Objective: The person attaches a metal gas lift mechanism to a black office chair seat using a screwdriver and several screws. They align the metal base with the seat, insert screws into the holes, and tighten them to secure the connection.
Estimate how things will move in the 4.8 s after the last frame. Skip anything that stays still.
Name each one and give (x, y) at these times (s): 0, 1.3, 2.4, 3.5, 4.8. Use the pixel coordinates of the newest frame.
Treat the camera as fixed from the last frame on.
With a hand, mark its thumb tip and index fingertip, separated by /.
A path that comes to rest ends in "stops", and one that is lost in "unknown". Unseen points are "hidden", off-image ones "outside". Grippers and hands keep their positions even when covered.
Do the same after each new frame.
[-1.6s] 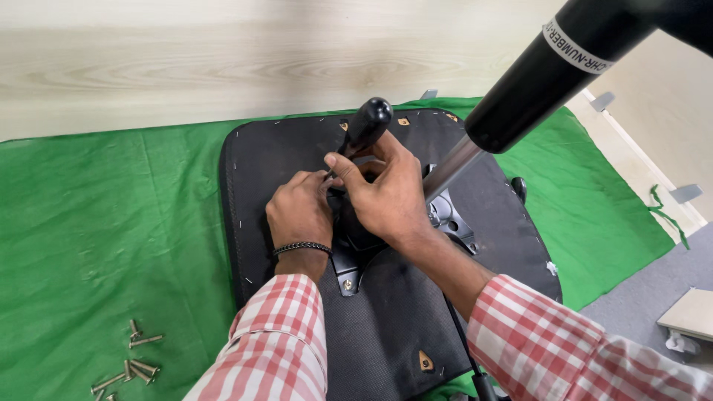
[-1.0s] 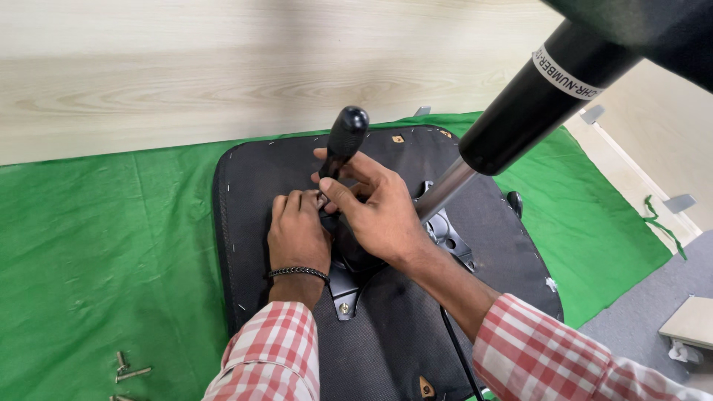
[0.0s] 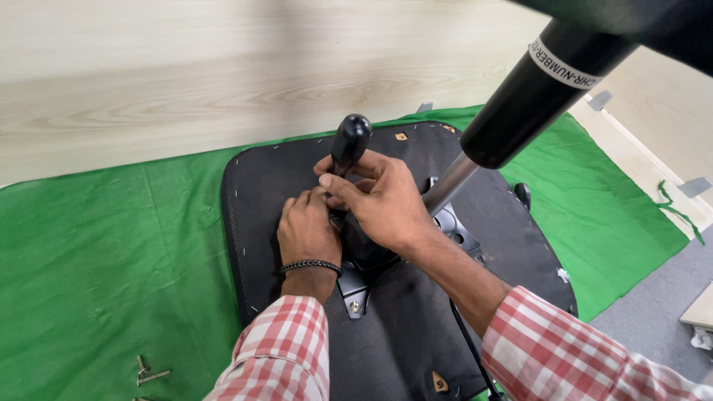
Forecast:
black-handled screwdriver: (346, 151) (371, 158) (349, 152) (351, 158) (347, 153)
left hand: (326, 216)/(323, 195) (327, 217)/(329, 208) (334, 202)/(328, 198) (331, 199)/(330, 200) (329, 211)/(330, 195)
right hand: (324, 182)/(322, 170) (335, 186)/(334, 158) (329, 184)/(338, 171) (327, 187)/(334, 173) (328, 188)/(328, 168)

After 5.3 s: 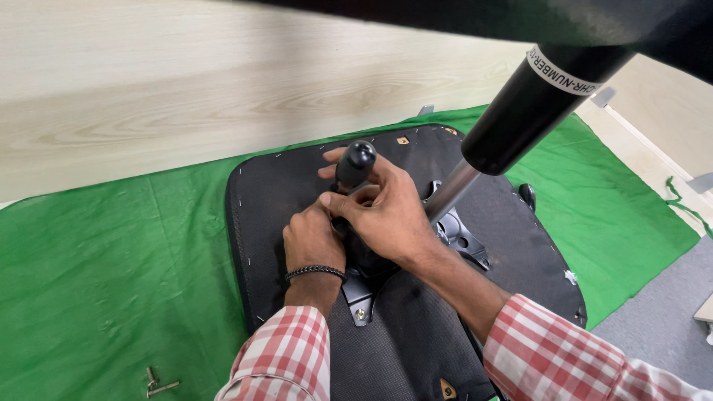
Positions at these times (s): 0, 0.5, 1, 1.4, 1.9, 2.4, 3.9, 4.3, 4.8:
black-handled screwdriver: (352, 172) (345, 168) (340, 161) (346, 164) (344, 167) (355, 167) (338, 157) (340, 161) (347, 159)
left hand: (332, 222)/(333, 214) (329, 211)/(326, 209) (331, 223)/(329, 205) (330, 208)/(330, 210) (336, 206)/(332, 213) (335, 219)/(340, 202) (331, 202)/(333, 200) (330, 210)/(333, 201) (331, 213)/(335, 200)
right hand: (326, 199)/(330, 163) (321, 200)/(334, 192) (331, 198)/(327, 174) (326, 199)/(342, 172) (323, 199)/(333, 180) (330, 197)/(328, 180) (327, 195)/(339, 171) (324, 194)/(329, 182) (325, 193)/(325, 163)

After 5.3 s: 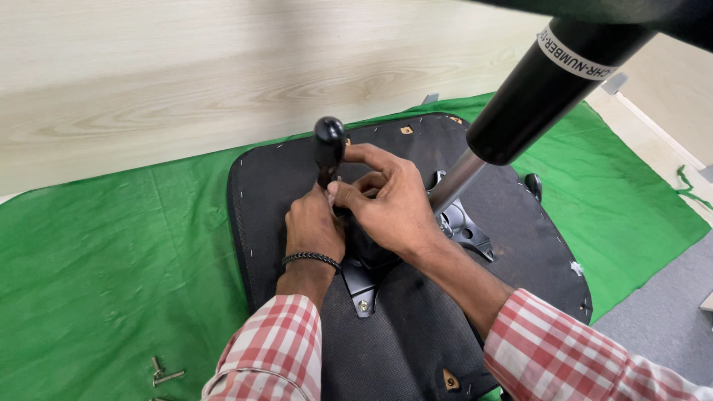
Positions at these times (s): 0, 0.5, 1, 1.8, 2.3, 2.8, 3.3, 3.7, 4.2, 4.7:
black-handled screwdriver: (329, 153) (347, 155) (349, 152) (343, 156) (349, 158) (356, 152) (360, 151) (360, 149) (362, 150) (360, 157)
right hand: (328, 189)/(330, 154) (325, 187)/(341, 177) (335, 187)/(337, 168) (332, 189)/(331, 167) (332, 191)/(343, 178) (331, 183)/(345, 176) (331, 183)/(351, 159) (345, 179)/(341, 150) (338, 182)/(347, 164) (334, 187)/(340, 150)

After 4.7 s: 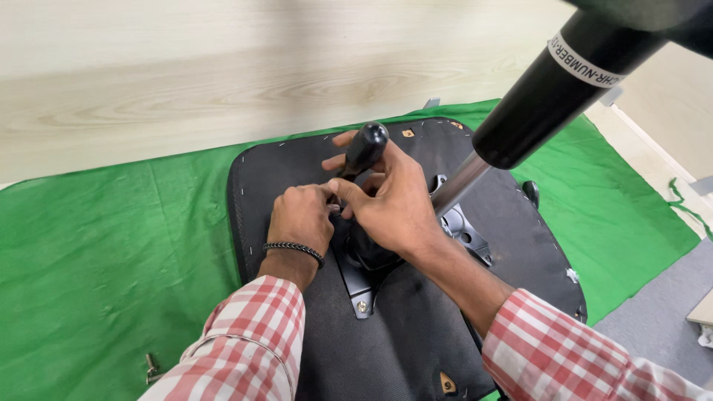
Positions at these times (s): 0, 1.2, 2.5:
right hand: (334, 185)/(340, 149) (335, 179)/(345, 167) (335, 180)/(350, 168)

